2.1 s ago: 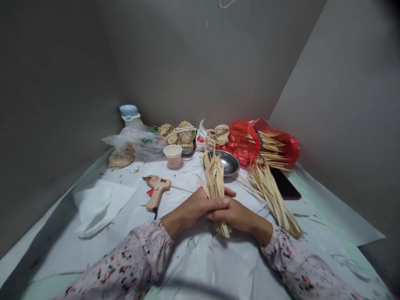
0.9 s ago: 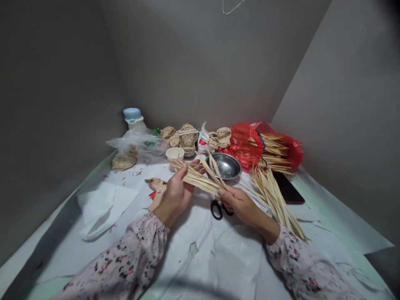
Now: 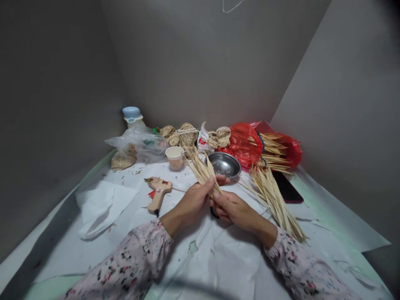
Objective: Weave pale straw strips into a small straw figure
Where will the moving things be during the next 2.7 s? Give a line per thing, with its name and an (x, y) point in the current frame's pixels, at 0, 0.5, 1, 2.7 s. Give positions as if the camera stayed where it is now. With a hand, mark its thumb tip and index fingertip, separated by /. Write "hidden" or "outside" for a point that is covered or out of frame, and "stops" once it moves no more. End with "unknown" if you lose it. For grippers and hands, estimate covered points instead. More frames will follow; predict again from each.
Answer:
bundle of thin straw strips: (204, 173) (198, 178) (191, 185) (275, 173)
left hand: (216, 180)/(223, 182) (202, 170)/(201, 183) (195, 163)/(192, 183) (214, 183)/(215, 187)
right hand: (215, 192)/(215, 206) (207, 198)/(212, 215) (206, 204)/(208, 222) (291, 189)/(294, 200)

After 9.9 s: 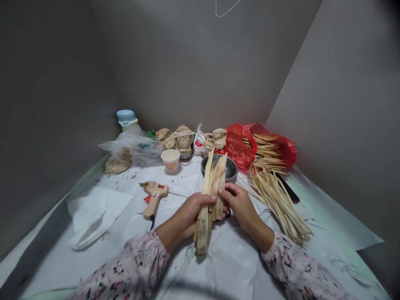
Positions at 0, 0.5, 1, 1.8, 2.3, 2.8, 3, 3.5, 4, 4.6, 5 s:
bundle of wide pale husks: (208, 200) (206, 199) (206, 197) (197, 188) (200, 190) (206, 197) (203, 196) (197, 192) (193, 191) (189, 190) (194, 192)
tan pointed husk leaf: (219, 185) (226, 186) (225, 187) (234, 184) (228, 184) (226, 201) (226, 195) (216, 183) (214, 183) (210, 186) (229, 168)
left hand: (216, 201)/(224, 199) (223, 199)/(225, 194) (220, 199)/(220, 193) (208, 190)/(205, 190) (217, 193)/(213, 186) (221, 205)/(214, 206) (220, 204)/(214, 206) (215, 193)/(210, 196) (209, 191)/(205, 189) (205, 186)/(200, 186) (209, 194)/(206, 183)
right hand: (218, 190)/(218, 193) (225, 189)/(222, 189) (221, 188)/(221, 190) (236, 183)/(235, 183) (229, 185)/(228, 185) (225, 186)/(225, 183) (242, 175)/(242, 174) (213, 197)/(211, 197) (225, 185)/(221, 193) (223, 188)/(220, 188) (233, 179)/(230, 187)

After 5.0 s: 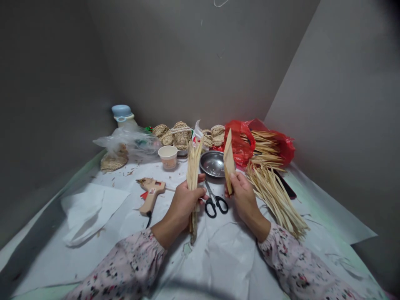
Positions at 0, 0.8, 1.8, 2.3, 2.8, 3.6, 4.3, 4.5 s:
bundle of wide pale husks: (193, 187) (191, 187) (192, 187) (195, 186) (202, 191) stops
tan pointed husk leaf: (229, 163) (205, 179) (204, 178) (235, 170) (225, 171) (225, 173) (233, 170) (225, 173)
whitish pointed husk leaf: hidden hidden hidden hidden (210, 181) (213, 186) stops
left hand: (208, 189)/(205, 179) (210, 187)/(203, 189) (210, 187)/(203, 191) (205, 183)/(206, 181) (212, 192)/(215, 183) (213, 191)/(213, 186) (212, 190)/(212, 183) (213, 192)/(214, 187)
right hand: (232, 174)/(229, 183) (219, 184)/(217, 185) (214, 191)/(211, 186) (229, 183)/(228, 177) (217, 186)/(216, 183) (216, 192)/(214, 189) (219, 189)/(219, 187) (219, 189)/(214, 187)

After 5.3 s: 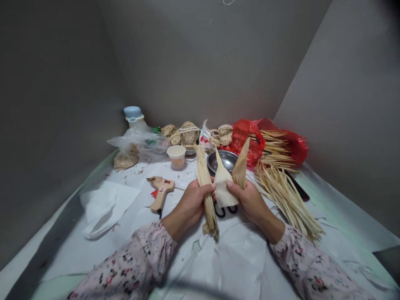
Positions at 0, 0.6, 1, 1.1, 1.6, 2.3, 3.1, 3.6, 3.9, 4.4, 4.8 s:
bundle of wide pale husks: (206, 190) (207, 193) (203, 191) (203, 191) (209, 194) (210, 192) (204, 190) (211, 200) (209, 195) stops
tan pointed husk leaf: (241, 168) (245, 169) (247, 168) (242, 170) (239, 170) (236, 175) (241, 173) (255, 170) (253, 167) (256, 170) (267, 170)
whitish pointed husk leaf: (223, 182) (229, 174) (230, 175) (228, 175) (231, 173) (220, 176) (217, 179) (231, 195) (227, 188) (230, 188) (231, 189)
left hand: (219, 187)/(217, 184) (225, 193)/(218, 187) (221, 189)/(217, 187) (220, 188)/(217, 187) (226, 193)/(223, 193) (217, 192)/(224, 186) (222, 188)/(219, 190) (227, 205)/(225, 205) (226, 196)/(223, 197) stops
right hand: (228, 184)/(226, 181) (228, 181)/(228, 176) (234, 176)/(229, 175) (233, 177)/(227, 179) (227, 180)/(225, 185) (220, 187)/(222, 191) (225, 185)/(228, 193) (239, 172)/(243, 182) (239, 172)/(235, 180) (240, 171)/(243, 183) (245, 170)/(250, 180)

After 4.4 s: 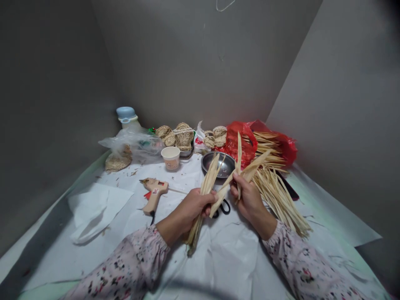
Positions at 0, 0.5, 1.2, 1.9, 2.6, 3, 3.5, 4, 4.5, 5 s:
bundle of wide pale husks: (204, 198) (204, 198) (203, 197) (203, 191) (212, 188) (200, 185) (206, 183) (200, 179) (204, 180) (205, 182)
tan pointed husk leaf: (249, 172) (259, 171) (246, 171) (222, 182) (237, 173) (244, 170) (246, 170) (242, 173) (245, 173) (245, 172)
left hand: (220, 199)/(218, 201) (219, 198)/(220, 200) (221, 193)/(221, 196) (207, 181)/(216, 179) (216, 195)/(221, 185) (207, 193)/(210, 191) (223, 197)/(215, 197) (218, 190)/(212, 191) (219, 193)/(213, 194) (220, 198)/(214, 198)
right hand: (234, 173)/(237, 184) (239, 172)/(243, 181) (228, 177)/(226, 187) (208, 200)/(212, 203) (223, 182)/(226, 193) (227, 179)/(223, 184) (227, 178)/(225, 185) (221, 183)/(226, 191) (223, 180)/(228, 190) (225, 181)/(231, 194)

